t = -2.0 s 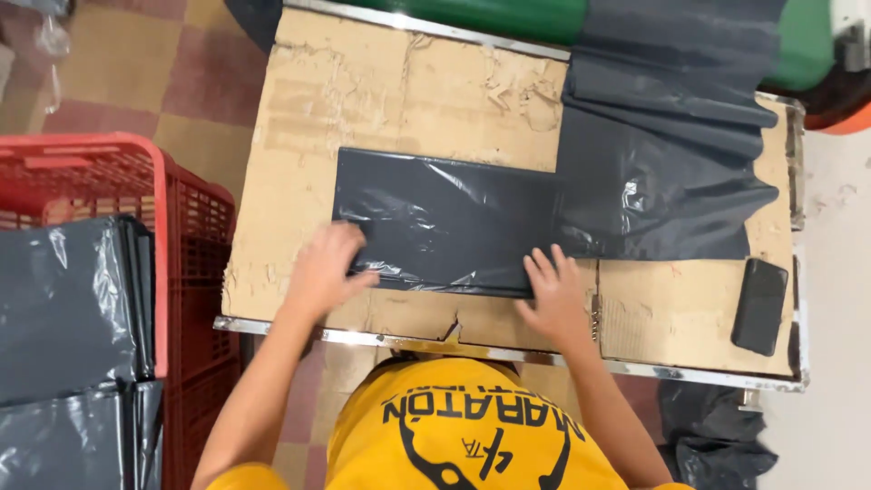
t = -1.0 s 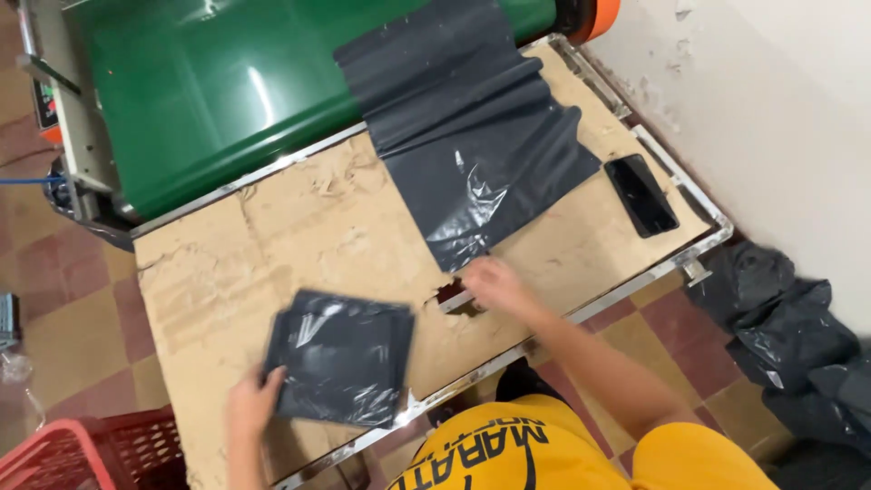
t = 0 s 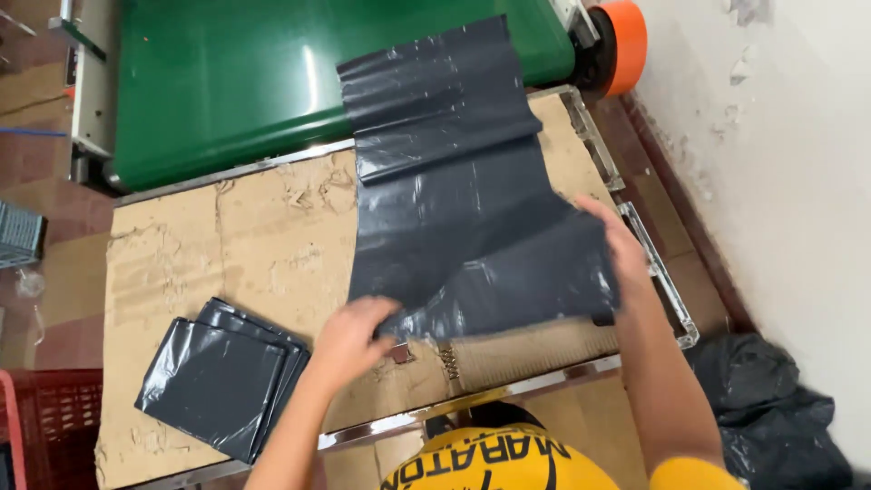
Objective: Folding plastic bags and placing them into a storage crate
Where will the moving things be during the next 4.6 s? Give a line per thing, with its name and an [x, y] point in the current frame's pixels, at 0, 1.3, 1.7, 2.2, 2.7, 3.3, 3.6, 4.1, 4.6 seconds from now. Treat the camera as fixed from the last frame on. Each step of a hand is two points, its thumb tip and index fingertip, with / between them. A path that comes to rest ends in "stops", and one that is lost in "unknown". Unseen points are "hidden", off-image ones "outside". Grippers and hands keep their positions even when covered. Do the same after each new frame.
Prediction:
black plastic bag bundle: [463, 197] [429, 238] [423, 243] [435, 296] [437, 298] [481, 301] [485, 302] [408, 310] [246, 338]
left hand: [393, 339]/[400, 312] [341, 212]/[322, 199] [370, 208]/[390, 215] [319, 263]/[337, 263] [394, 379]/[386, 379] [433, 278]/[429, 284] [441, 267]/[428, 264] [334, 291]/[339, 284] [125, 359]/[127, 351]
right hand: [593, 238]/[579, 199] [486, 134]/[493, 103] [477, 150]/[476, 140] [536, 323]/[520, 319] [428, 387]/[408, 345] [520, 339]/[512, 334] [542, 332]/[543, 335] [456, 283]/[457, 271] [275, 306]/[274, 300]

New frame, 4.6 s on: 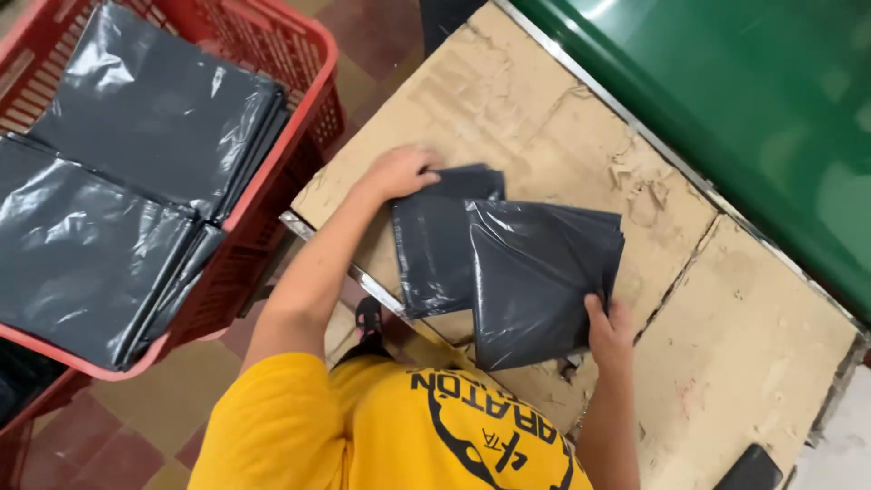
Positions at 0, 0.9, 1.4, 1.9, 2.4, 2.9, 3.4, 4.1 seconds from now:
black plastic bag bundle: [542, 279] [433, 190] [219, 134] [200, 150] stops
glossy black plastic bag bundle: hidden hidden hidden hidden outside [738, 35] [643, 204] [555, 243]
black plastic bag bundle: hidden hidden hidden hidden outside outside [806, 297] [806, 297]
left hand: [440, 179]/[440, 171] [374, 148]/[367, 116] [135, 65]/[103, 70] [486, 158]/[476, 157] [627, 147]/[623, 154] [627, 127]/[617, 136] [516, 331]/[500, 335] [486, 326]/[486, 324]
right hand: [598, 294]/[593, 283] [467, 218]/[479, 182] [244, 125]/[253, 82] [603, 264]/[611, 254] [775, 296]/[751, 281] [766, 286]/[748, 291] [627, 363]/[578, 347] [580, 375]/[575, 371]

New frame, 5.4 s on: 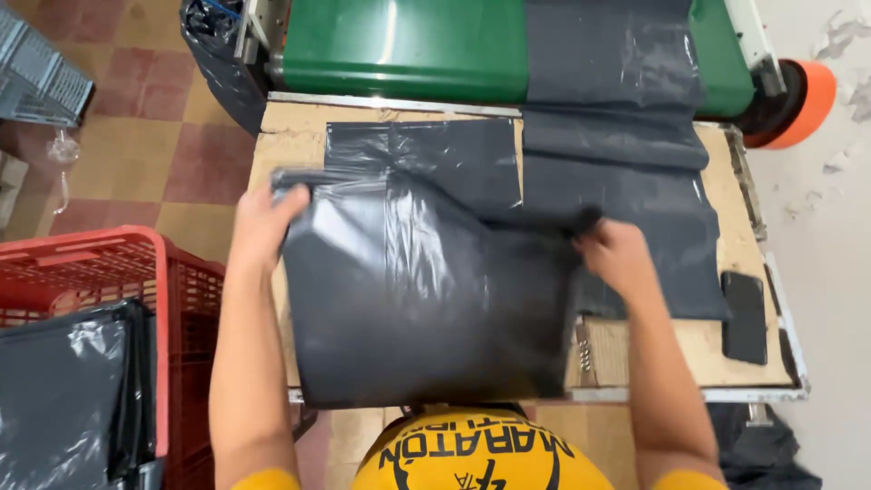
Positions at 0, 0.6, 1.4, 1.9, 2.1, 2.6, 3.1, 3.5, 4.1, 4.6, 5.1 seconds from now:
glossy black plastic bag bundle: [425, 272] [438, 235] [430, 296] [431, 302] [427, 324] [431, 312] [361, 295] stops
black plastic bag bundle: [619, 150] [619, 150] [619, 150] [619, 150] [619, 150] [619, 150] [656, 163] [666, 150] [658, 216] [677, 299] [676, 238]
left hand: [322, 194]/[305, 205] [349, 150]/[335, 128] [319, 252]/[315, 243] [352, 384]/[347, 379] [413, 391]/[395, 389] [394, 277]/[377, 280] [549, 314]/[547, 281] [554, 308]/[553, 274] [574, 306]/[566, 312] [529, 387]/[517, 387] [553, 164]/[556, 161]
right hand: [584, 244]/[589, 268] [497, 140]/[509, 98] [522, 333]/[505, 319] [401, 396]/[387, 349] [416, 413]/[407, 389] [571, 326]/[566, 318] [701, 222]/[720, 222] [673, 253]/[692, 232] [777, 256]/[753, 251] [761, 438]/[767, 434] [852, 183]/[787, 194]

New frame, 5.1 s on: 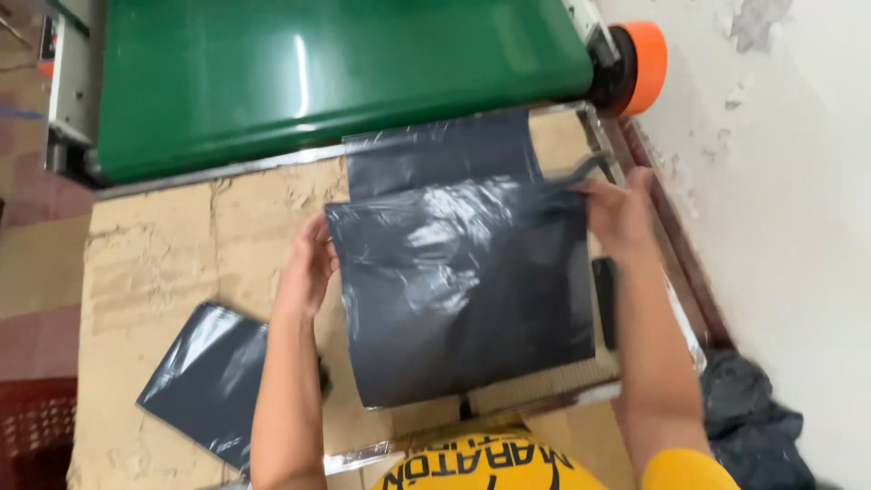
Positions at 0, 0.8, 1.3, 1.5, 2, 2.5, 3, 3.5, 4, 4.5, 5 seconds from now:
glossy black plastic bag bundle: [218, 384] [218, 384] [218, 384] [218, 384] [218, 384] [218, 384] [218, 384] [218, 384] [271, 399] [198, 423] outside
black plastic bag bundle: [463, 279] [462, 231] [472, 248] [466, 285] [466, 294] [511, 337] [547, 331] [307, 360] [227, 424] [122, 488] outside
left hand: [312, 235]/[340, 219] [473, 225]/[468, 204] [369, 209]/[418, 221] [360, 239]/[389, 256] [409, 379]/[409, 361] [507, 295]/[499, 335] [507, 302]/[495, 293] [227, 381]/[212, 374] [193, 367]/[183, 360] outside/[40, 474] outside
right hand: [639, 159]/[585, 185] [504, 147]/[526, 134] [558, 224]/[561, 210] [575, 313]/[563, 305] [458, 374]/[443, 328] [543, 410]/[537, 404] [584, 386]/[575, 379] [399, 330]/[401, 311] [306, 422]/[321, 398] [247, 414]/[246, 370] outside

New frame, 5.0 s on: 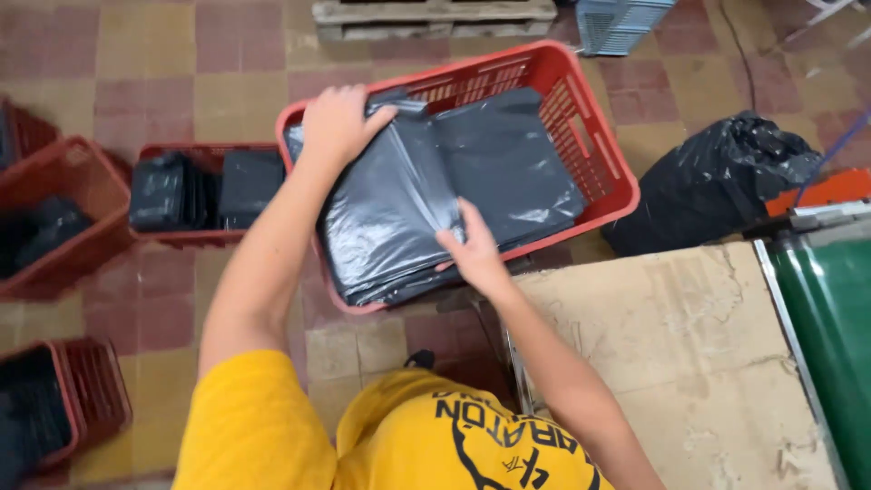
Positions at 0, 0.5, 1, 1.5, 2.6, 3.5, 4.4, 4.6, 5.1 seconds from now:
black plastic bag bundle: [388, 197] [429, 223] [429, 223] [429, 223] [429, 223] [429, 223] [429, 223] [429, 223] hidden
glossy black plastic bag bundle: hidden hidden outside outside outside [746, 411] [707, 446] [684, 442] [657, 456]
left hand: [396, 110]/[361, 105] [683, 309]/[673, 298] [829, 393]/[824, 397] [867, 376]/[827, 371] outside [753, 415]/[738, 390] [593, 394]/[621, 375] [576, 379]/[601, 372] [576, 465]/[568, 450]
right hand: [445, 234]/[458, 199] [748, 462]/[739, 446] outside outside outside outside outside [587, 438]/[634, 412] [562, 466]/[586, 446]

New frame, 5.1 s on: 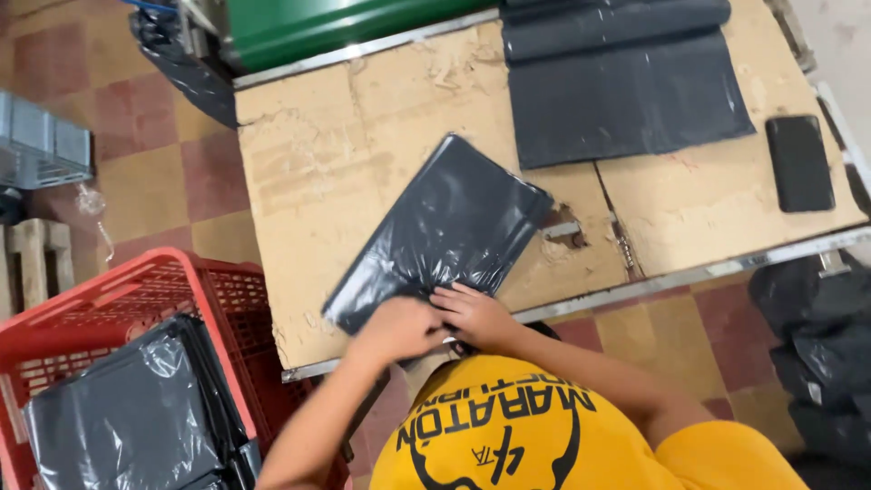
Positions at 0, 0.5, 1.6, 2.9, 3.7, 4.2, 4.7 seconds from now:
glossy black plastic bag bundle: [438, 245] [454, 249] [409, 246] stops
black plastic bag bundle: [623, 61] [623, 61] [703, 18] [607, 126] [626, 171] [626, 178] [665, 205]
left hand: [439, 329]/[429, 330] [402, 237]/[392, 245] [547, 175]/[550, 155] [507, 98]/[492, 107] [487, 125]/[519, 135] [564, 262]/[560, 242] [669, 161]/[652, 194]
right hand: [444, 335]/[427, 310] [550, 233]/[545, 232] [822, 90]/[821, 73] [679, 16]/[693, 14] [747, 185]/[730, 173] [711, 235]/[696, 207] [669, 274]/[657, 256]

